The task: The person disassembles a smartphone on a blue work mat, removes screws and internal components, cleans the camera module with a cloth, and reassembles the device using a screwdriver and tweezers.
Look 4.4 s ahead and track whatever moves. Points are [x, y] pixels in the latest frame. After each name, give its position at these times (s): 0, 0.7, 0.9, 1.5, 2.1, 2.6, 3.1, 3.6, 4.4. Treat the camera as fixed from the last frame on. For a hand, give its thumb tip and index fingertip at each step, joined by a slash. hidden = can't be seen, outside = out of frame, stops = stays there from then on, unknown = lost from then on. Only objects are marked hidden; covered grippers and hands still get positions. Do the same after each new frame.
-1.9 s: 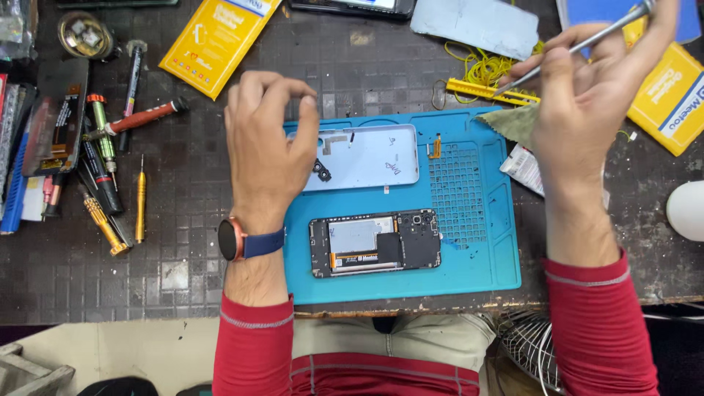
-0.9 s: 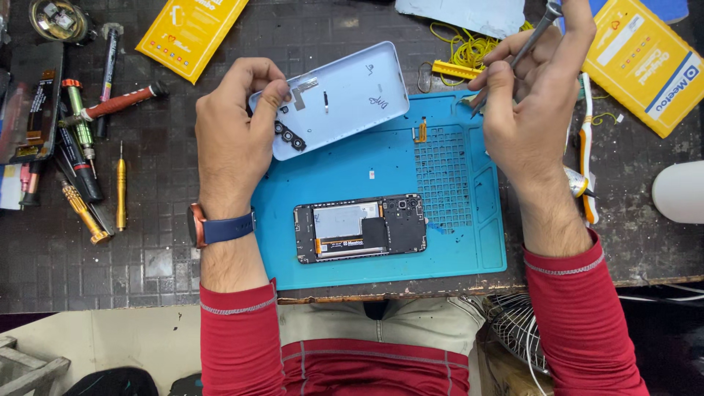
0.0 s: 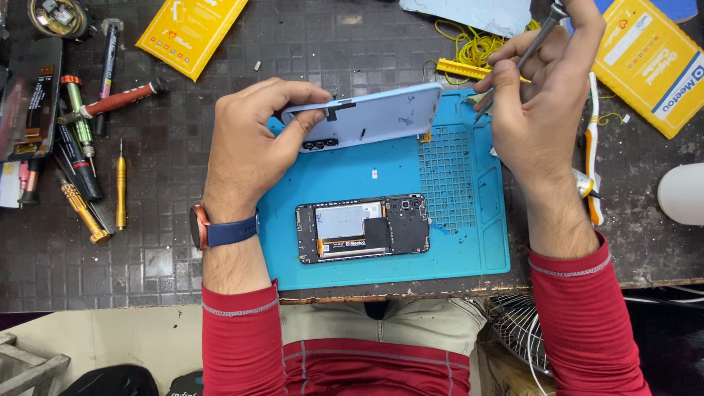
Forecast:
silver screwdriver: [525, 57] [530, 56] [534, 56] [488, 83] [473, 93] stops
light blue phone back cover: [361, 118] [378, 114] [382, 99] [301, 49] [253, 55] [247, 48] [254, 48] stops
black triple camera lens module: [319, 144] [324, 141] [324, 141] [324, 141] [324, 141] [325, 140] [367, 115] [382, 136] [407, 175]
olive green cloth: [482, 105] [482, 105] [482, 105] [482, 105] [482, 105] [482, 105] [482, 105] [493, 96] [511, 83]
small thin phone side button: [363, 133] [368, 150] [368, 150] [368, 150] [368, 150] [368, 150] [368, 150] hidden hidden
left hand: [320, 114]/[323, 93] [313, 113]/[317, 100] [308, 103]/[306, 93] [264, 68]/[249, 48] [214, 65]/[200, 56] [231, 62]/[198, 52] [314, 95]/[321, 80] [374, 140]/[394, 134] [395, 175]/[418, 172]
right hand: [510, 62]/[555, 11] [517, 61]/[558, 12] [519, 60]/[558, 5] [477, 83]/[478, 67] [380, 135]/[377, 110] [340, 157]/[343, 142] [384, 129]/[390, 117] [442, 127]/[451, 103] [521, 86]/[535, 79]

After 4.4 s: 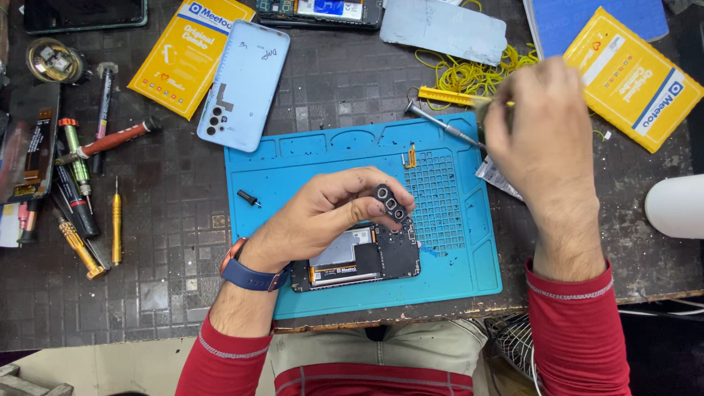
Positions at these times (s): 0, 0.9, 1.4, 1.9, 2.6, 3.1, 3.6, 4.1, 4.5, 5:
black triple camera lens module: [392, 204] [386, 182] [381, 185] [386, 181] [391, 182] [387, 182] [390, 184] [382, 181] [379, 174] [384, 176]
olive green cloth: [489, 110] hidden hidden [428, 185] [429, 188] [412, 189] [395, 190] [422, 195] [417, 187] [415, 177]
left hand: [382, 202]/[405, 197] [379, 187]/[399, 170] [376, 187]/[396, 168] [375, 180]/[400, 162] [383, 188]/[405, 165] [382, 185]/[404, 166] [384, 189]/[406, 168] [376, 182]/[400, 160] [376, 181]/[396, 158] [380, 184]/[394, 153]
right hand: [500, 111]/[512, 105] [402, 183]/[392, 170] [392, 187]/[380, 165] [438, 154]/[447, 144] [399, 170]/[416, 166] [393, 173]/[394, 165] [400, 178]/[407, 173] [394, 181]/[399, 175] [392, 178]/[390, 163] [397, 175]/[408, 166]

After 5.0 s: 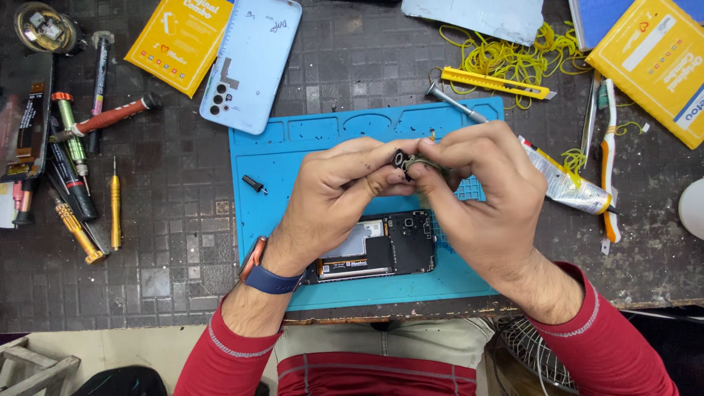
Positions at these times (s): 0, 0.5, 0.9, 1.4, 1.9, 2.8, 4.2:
olive green cloth: [438, 168] [423, 185] [434, 177] [436, 179] [431, 175] [433, 183] [432, 186]
right hand: [416, 164]/[429, 155] [429, 162]/[442, 155] [427, 159]/[443, 151] [423, 162]/[436, 154] [419, 164]/[425, 151] [415, 167]/[425, 160] [413, 170]/[426, 166]

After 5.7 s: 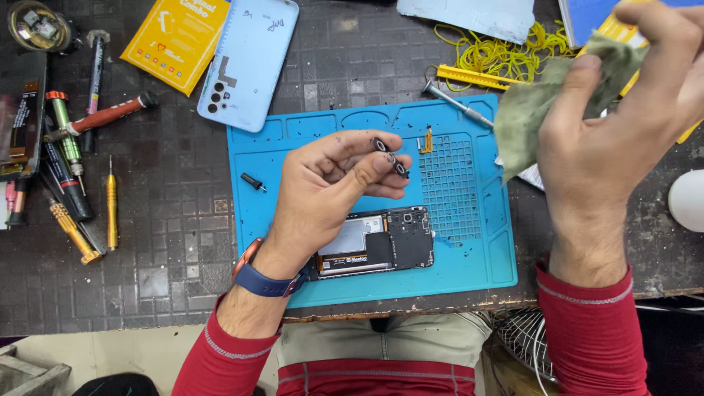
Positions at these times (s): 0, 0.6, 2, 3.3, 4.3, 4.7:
black triple camera lens module: [391, 157] [388, 154] [396, 149] [427, 205] [453, 185] [442, 198]
left hand: [382, 159]/[396, 141] [380, 153]/[395, 143] [375, 150]/[394, 155] [395, 190]/[394, 183] [402, 191]/[406, 171] [419, 217]/[428, 167]
right hand: [484, 137]/[495, 107] [403, 164]/[411, 159] [414, 160]/[416, 146] [445, 213]/[443, 193] [470, 191]/[482, 179] [458, 204]/[470, 192]

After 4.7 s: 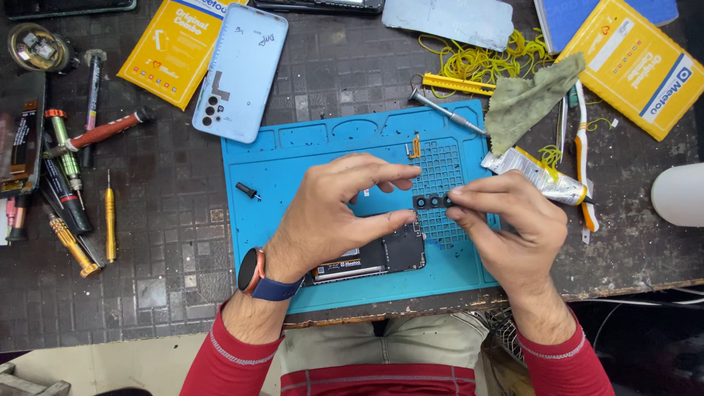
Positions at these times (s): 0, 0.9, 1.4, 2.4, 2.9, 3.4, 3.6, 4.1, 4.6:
black triple camera lens module: [433, 201] [433, 206] [434, 208] [430, 220] [436, 210] [404, 212] stops
left hand: [411, 221]/[418, 172] [410, 209]/[420, 185] [410, 209]/[421, 187] [415, 220]/[426, 199] [411, 213]/[415, 200] [388, 214]/[388, 205] [388, 215]/[387, 206] [383, 221]/[383, 210] [384, 225]/[384, 212]
right hand: [449, 207]/[460, 195] [443, 220]/[466, 201] [443, 219]/[464, 203] [420, 233]/[441, 198] [442, 215]/[462, 196] [424, 217]/[420, 202] [421, 222]/[419, 208] stops

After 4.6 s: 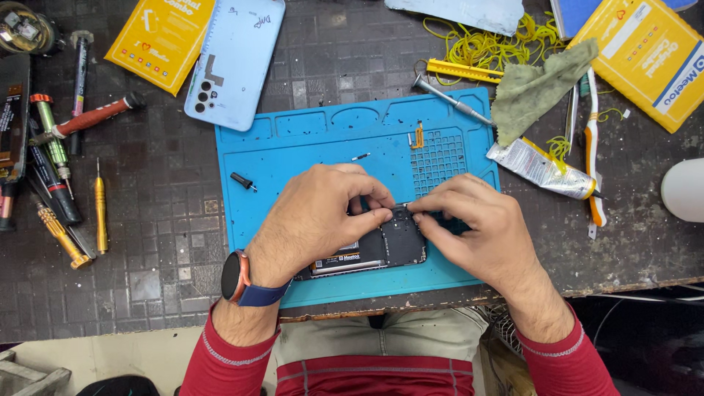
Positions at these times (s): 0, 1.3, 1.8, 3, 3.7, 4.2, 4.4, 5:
black triple camera lens module: [401, 209] [396, 210] hidden [401, 248] [401, 256] [401, 253] [406, 229] [409, 228]
opened black smartphone: [361, 242] [361, 242] [361, 242] [371, 246] [375, 256] [374, 249] [366, 239] [370, 236]
left hand: [385, 219]/[385, 206] [388, 212]/[382, 205] [391, 212]/[382, 206] [399, 259]/[393, 229] [398, 262]/[392, 246] [393, 256]/[391, 238] [391, 235]/[385, 215] [394, 234]/[392, 215]
right hand: [421, 220]/[417, 205] [423, 228]/[404, 207] [422, 219]/[408, 205] [414, 249]/[424, 222] [406, 255]/[416, 234] [411, 250]/[414, 228] [427, 226]/[409, 208] [425, 223]/[415, 212]

